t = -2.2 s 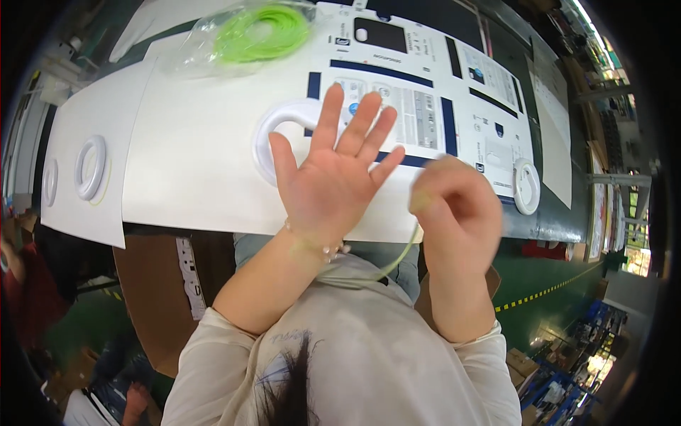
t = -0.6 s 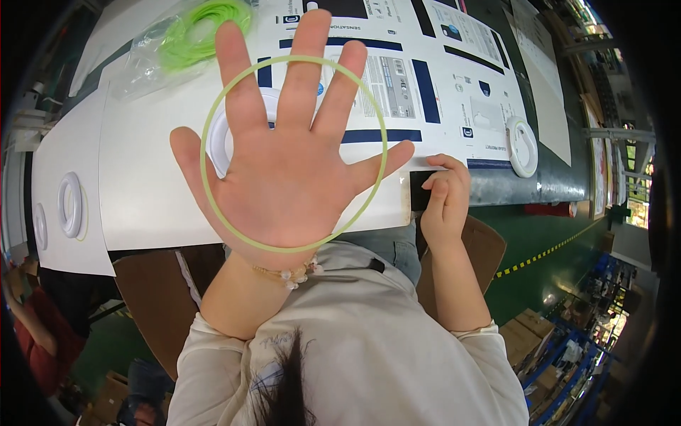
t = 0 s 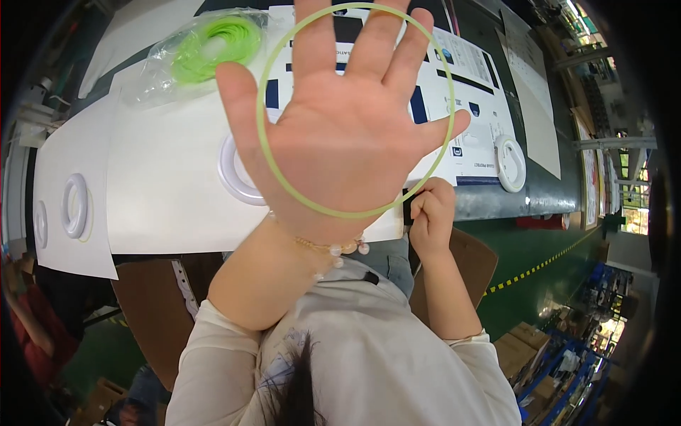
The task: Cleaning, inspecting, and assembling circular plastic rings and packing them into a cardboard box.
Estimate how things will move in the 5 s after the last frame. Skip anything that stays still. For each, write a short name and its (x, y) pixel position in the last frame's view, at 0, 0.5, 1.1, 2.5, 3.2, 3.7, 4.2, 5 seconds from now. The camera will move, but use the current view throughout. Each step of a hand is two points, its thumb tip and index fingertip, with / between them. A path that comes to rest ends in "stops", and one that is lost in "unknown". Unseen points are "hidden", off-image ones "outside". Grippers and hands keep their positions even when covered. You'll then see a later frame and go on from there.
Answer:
thin green rubber loop: (355, 110) (374, 140) (357, 177) (390, 165) (380, 157) (385, 165) (391, 195) (388, 149)
left hand: (231, 91)/(306, 14) (236, 80)/(349, 6) (248, 111)/(335, 34) unknown
right hand: (417, 205)/(419, 212) (409, 210)/(405, 209) (376, 242)/(381, 241) (413, 242)/(447, 242) (410, 224)/(460, 227) (417, 225)/(433, 224) (443, 198)/(457, 188) (470, 145)/(465, 122)

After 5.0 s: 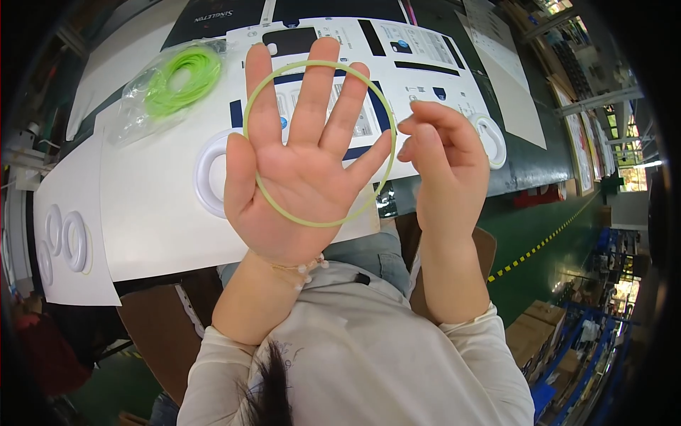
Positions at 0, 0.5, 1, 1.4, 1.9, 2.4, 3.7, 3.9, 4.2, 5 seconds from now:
thin green rubber loop: (319, 144) (311, 142) (313, 138) (322, 139) (296, 112) (278, 130) (238, 219) (243, 214) (265, 134) (472, 102)
left hand: (229, 132)/(263, 47) (212, 131)/(252, 48) (199, 134)/(264, 46) (196, 135)/(275, 55) (126, 140)/(238, 20) (128, 232)/(183, 32) (149, 248)/(161, 112) (138, 241)/(171, 107) (98, 150)/outside outside
right hand: (415, 124)/(409, 103) (386, 194)/(374, 194) (372, 197)/(362, 191) (374, 181)/(365, 180) (375, 144)/(365, 156) (374, 173)/(368, 179) (318, 186)/(298, 167) (325, 183)/(301, 146) (388, 113)/(363, 57) (543, 154)/(529, 78)

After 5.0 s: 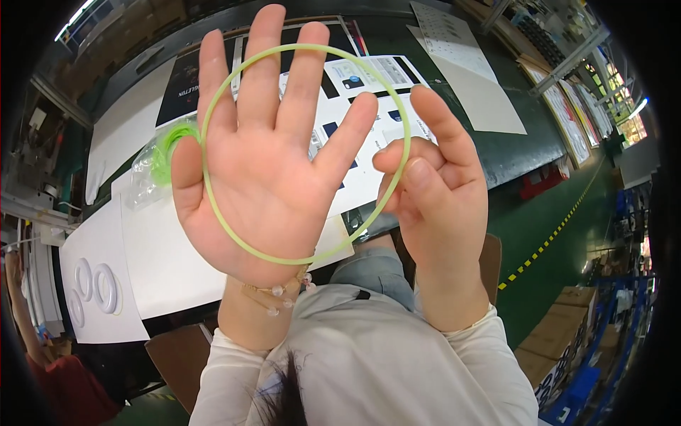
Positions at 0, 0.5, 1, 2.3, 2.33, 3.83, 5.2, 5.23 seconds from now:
thin green rubber loop: (305, 153) (318, 149) (313, 158) (296, 179) (293, 179) (228, 226) stops
left hand: (174, 160)/(213, 36) (197, 140)/(250, 48) (201, 135)/(266, 58) unknown
right hand: (406, 157)/(405, 89) (411, 145)/(406, 92) (393, 160)/(391, 109) (362, 198)/(362, 188) (363, 199)/(362, 190) (246, 197)/(246, 192) (274, 242)/(263, 220) (275, 244)/(265, 223)

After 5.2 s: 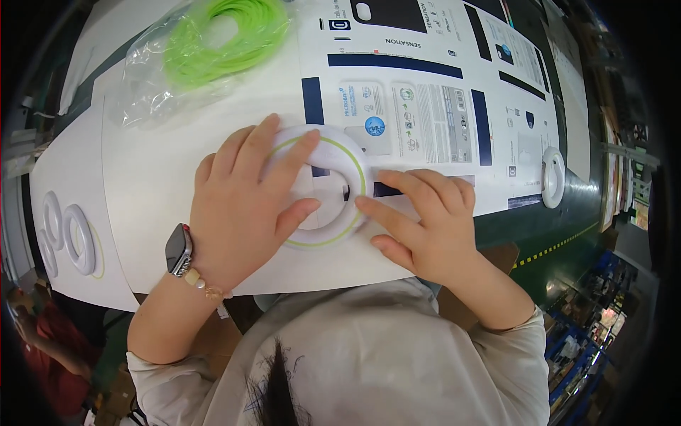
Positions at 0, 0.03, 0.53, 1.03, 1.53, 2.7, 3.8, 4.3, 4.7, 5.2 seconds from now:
thin green rubber loop: (313, 191) (313, 190) (310, 189) (310, 187) (315, 187) (337, 190) (304, 187) (375, 169) (368, 162) (349, 153)
white plastic ring: (314, 185) (314, 185) (310, 185) (311, 183) (314, 184) (328, 186) (297, 180) (366, 165) (358, 157) (343, 149)
left hand: (295, 205)/(310, 142) (292, 205)/(306, 141) (265, 268)/(274, 233) (296, 278)/(303, 243) (291, 286)/(302, 235) (303, 231)/(318, 126) (253, 172)/(234, 145) (316, 153)/(294, 120) (308, 144)/(295, 107) (288, 129)/(279, 96)
right hand: (377, 236)/(369, 197) (377, 237)/(368, 201) (371, 263)/(360, 232) (346, 270)/(328, 244) (356, 262)/(351, 220) (404, 272)/(416, 242) (432, 261)/(432, 258) (438, 256)/(438, 259) (439, 258)/(452, 249) (538, 199)/(548, 194)

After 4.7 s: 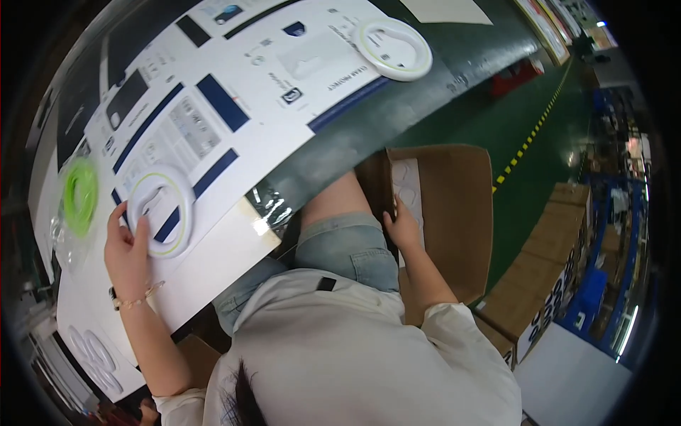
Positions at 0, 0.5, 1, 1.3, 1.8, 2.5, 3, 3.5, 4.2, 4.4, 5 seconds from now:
white plastic ring with green trim: (393, 48) (393, 50) (260, 153) (234, 171) stops
left hand: (141, 224)/(127, 207) (131, 222)/(120, 206) (147, 220)/(133, 202) (148, 230)/(133, 216) (131, 273)/(124, 254) (380, 360)/(428, 227) (480, 335)/(514, 220) (458, 385)/(528, 273) (456, 357)/(444, 339) (447, 339)/(449, 299) (362, 304)/(360, 314)
right hand: (386, 213)/(396, 195) (396, 81)/(402, 65) (297, 196)/(282, 177) (265, 221)/(256, 190) (426, 174)/(415, 180) (439, 207)/(453, 105) (515, 325)/(517, 177) (540, 328)/(568, 179) (457, 343)/(478, 275) (429, 285)/(469, 203) (362, 246)/(354, 221)

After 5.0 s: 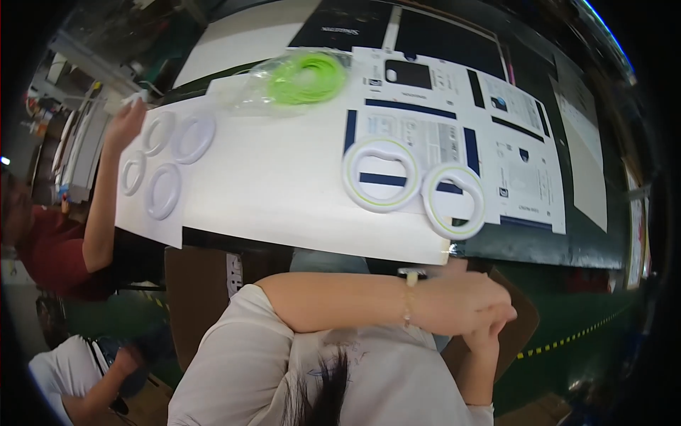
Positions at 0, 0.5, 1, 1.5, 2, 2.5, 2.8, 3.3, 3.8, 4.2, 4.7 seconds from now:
white wiping cloth: hidden (242, 154) (418, 225) (438, 178) (384, 152) (371, 192) (390, 191) (428, 190) (464, 172) (477, 170) (459, 167)
left hand: (500, 322)/(481, 333) (333, 247)/(349, 240) (374, 242)/(390, 233) (369, 183)/(375, 163) (363, 160)/(353, 147) (359, 153)/(348, 145) (353, 135)/(347, 152) (391, 161)/(388, 96) (423, 233)/(439, 150) stops
right hand: (467, 307)/(470, 290) (468, 298)/(479, 295) (391, 292)/(403, 255) (445, 163)/(439, 144) (400, 172)/(390, 143) (377, 238)/(370, 199) (351, 204)/(346, 161) (453, 194)/(445, 173) (439, 204)/(436, 181) (460, 209)/(460, 173) (442, 207)/(441, 172)

